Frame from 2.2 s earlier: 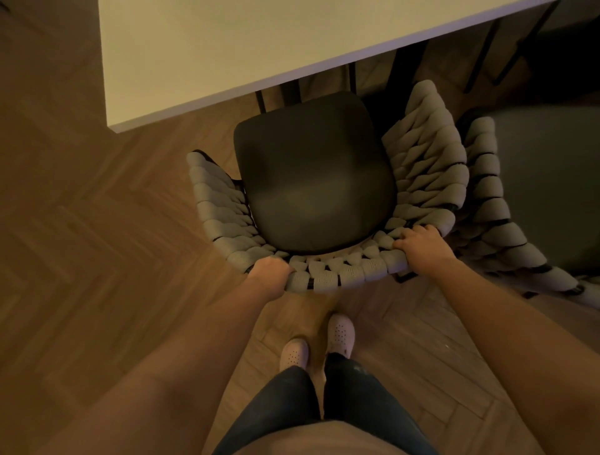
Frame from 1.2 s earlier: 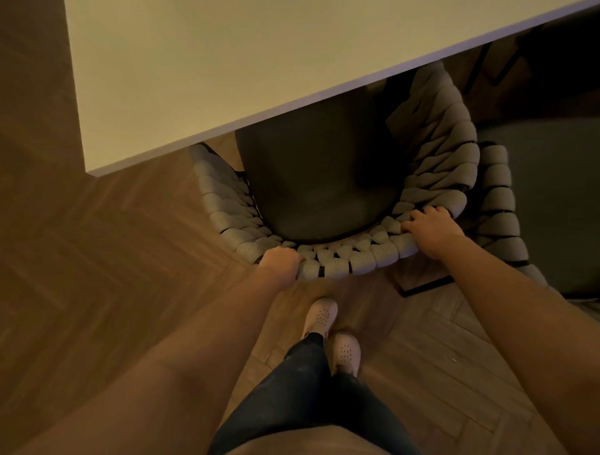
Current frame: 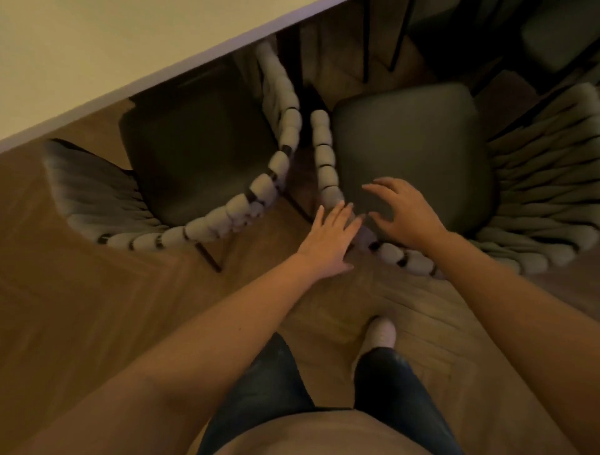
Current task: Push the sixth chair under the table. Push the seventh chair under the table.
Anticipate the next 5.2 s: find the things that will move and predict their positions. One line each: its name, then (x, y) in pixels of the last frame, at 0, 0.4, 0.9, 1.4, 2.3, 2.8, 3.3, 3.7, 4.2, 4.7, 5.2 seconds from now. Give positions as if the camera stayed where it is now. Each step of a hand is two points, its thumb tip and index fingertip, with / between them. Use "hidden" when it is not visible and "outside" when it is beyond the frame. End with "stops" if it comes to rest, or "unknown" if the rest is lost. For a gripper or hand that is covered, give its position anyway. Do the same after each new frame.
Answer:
woven chair with olive seat: (436, 174) (417, 184) (417, 180) (416, 152) (410, 124) (402, 107) (388, 88) (382, 82) (386, 72) stops
left hand: (352, 266)/(360, 215) (412, 275)/(402, 237) (402, 249)/(397, 246) (446, 222)/(435, 218) (454, 177)/(443, 179) (422, 155)/(414, 156) (399, 134)/(389, 130) (386, 123)/(379, 125) (460, 117)/(430, 81) outside outside
right hand: (370, 218)/(365, 189) (507, 290)/(492, 247) (525, 247)/(500, 239) (553, 187)/(529, 185) (546, 132)/(520, 132) (523, 119)/(506, 120) (490, 98)/(472, 99) (480, 89)/(459, 88) (504, 73)/(483, 51) outside outside

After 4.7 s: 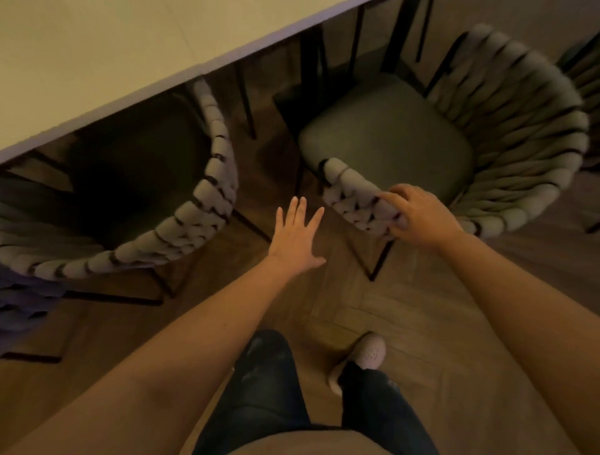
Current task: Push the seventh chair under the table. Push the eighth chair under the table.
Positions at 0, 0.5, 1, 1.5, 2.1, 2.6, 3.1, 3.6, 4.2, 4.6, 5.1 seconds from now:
woven chair with olive seat: (431, 145) (431, 145) (437, 146) (426, 154) (386, 149) (368, 145) (359, 128) (337, 112) (331, 109) (335, 101) (335, 101)
left hand: (327, 258)/(320, 204) (450, 251)/(444, 210) (511, 242)/(479, 213) (481, 231)/(471, 217) (417, 214)/(411, 204) (385, 217)/(385, 203) (373, 187)/(370, 177) (330, 162)/(332, 153) (315, 155)/(319, 142) (358, 160)/(349, 125) (593, 148)/(593, 107)
right hand: (390, 230)/(379, 197) (515, 224)/(493, 197) (567, 180)/(531, 168) (554, 164)/(532, 164) (496, 163)/(491, 166) (470, 160)/(470, 164) (452, 143)/(436, 143) (414, 122)/(403, 123) (403, 115)/(394, 116) (431, 116)/(411, 92) outside

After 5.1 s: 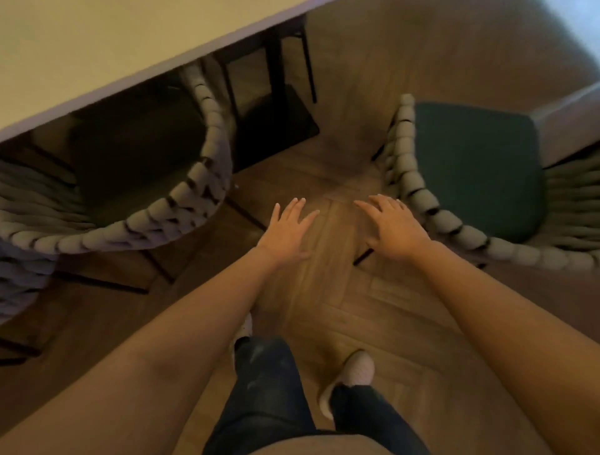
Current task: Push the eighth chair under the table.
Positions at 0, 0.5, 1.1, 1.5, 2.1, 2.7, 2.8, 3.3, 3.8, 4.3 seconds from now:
woven chair with teal seat: (487, 183) (487, 183) (492, 188) (476, 197) (401, 165) (370, 142) (364, 137) (348, 115) (327, 94) (319, 90)
left hand: (313, 252)/(316, 207) (469, 253)/(483, 213) (468, 241)/(463, 243) (469, 271)/(466, 268) (441, 232)/(436, 231) (391, 201)/(388, 201) (383, 195)/(380, 196) (349, 161)/(347, 163) (325, 135)/(325, 133) (316, 126)/(313, 129)
right hand: (364, 238)/(357, 197) (533, 261)/(534, 209) (591, 260)/(564, 245) (591, 266)/(563, 258) (513, 169)/(493, 174) (465, 146)/(450, 152) (457, 143)/(442, 148) (430, 122)/(415, 128) (401, 98)/(388, 103) (390, 87)/(379, 94)

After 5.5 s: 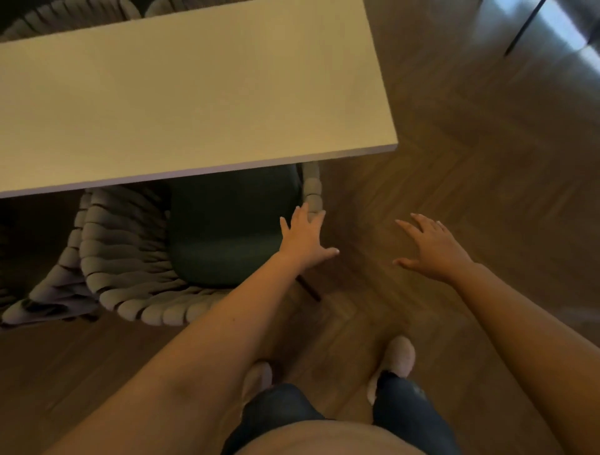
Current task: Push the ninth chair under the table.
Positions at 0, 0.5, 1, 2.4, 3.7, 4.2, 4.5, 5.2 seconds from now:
woven chair with wrinkled olive seat: (187, 5) (187, 5) (187, 5) (187, 5) (231, 36) (235, 16) (241, 10) (249, 11)
left hand: (339, 248)/(323, 209) (419, 153)/(388, 124) (404, 63)/(374, 53) outside outside outside outside outside
right hand: (394, 259)/(400, 216) (451, 154)/(440, 113) (452, 49)/(434, 21) outside outside outside outside outside

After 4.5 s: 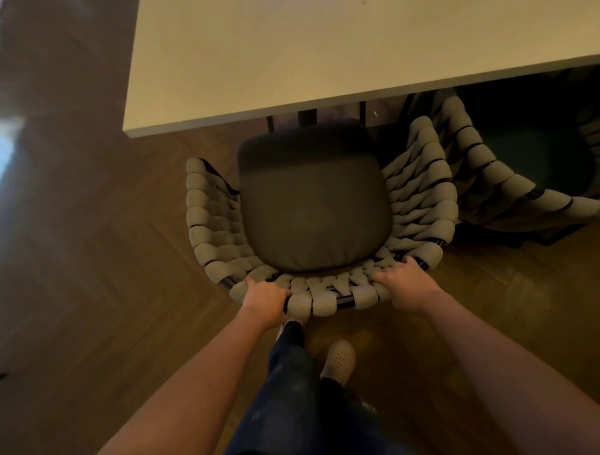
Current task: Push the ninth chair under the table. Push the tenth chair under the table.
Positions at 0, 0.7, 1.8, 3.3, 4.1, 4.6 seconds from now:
woven chair with wrinkled olive seat: (319, 216) (301, 201) (291, 186) (364, 174) stops
woven chair with dark green seat: (525, 155) (525, 155) (525, 155) (568, 144) (583, 168) (586, 180)
left hand: (284, 306)/(284, 299) (249, 281)/(251, 276) (253, 262)/(258, 248) (570, 219)/(564, 197) (580, 245)/(571, 226) (575, 259)/(565, 243)
right hand: (389, 293)/(368, 279) (359, 266)/(350, 257) (354, 243)/(344, 234) outside outside outside

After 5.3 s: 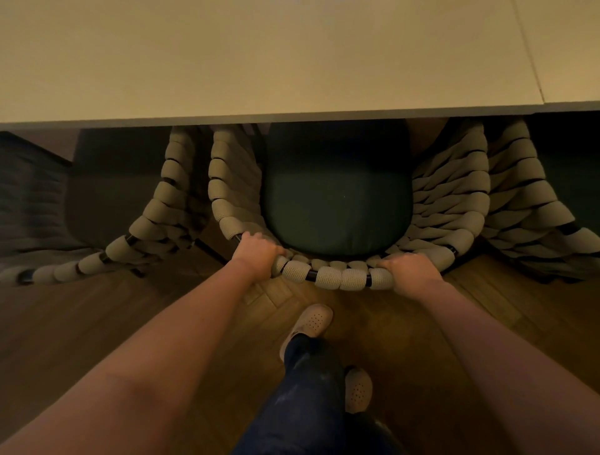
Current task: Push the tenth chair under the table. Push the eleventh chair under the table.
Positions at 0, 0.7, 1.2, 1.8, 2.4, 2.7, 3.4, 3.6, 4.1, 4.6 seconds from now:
woven chair with dark green seat: (342, 202) (338, 202) (344, 199) (342, 199) (333, 189) (333, 189) (333, 189) (333, 189) hidden hidden
left hand: (276, 266)/(288, 250) (275, 270)/(287, 253) (283, 270)/(295, 252) (286, 275)/(296, 255) (325, 274)/(312, 248) (435, 252)/(433, 219) outside outside outside outside
right hand: (388, 280)/(373, 260) (391, 277)/(373, 259) (397, 274)/(380, 257) (398, 279)/(382, 261) (386, 286)/(384, 242) (477, 278)/(499, 237) outside outside outside outside

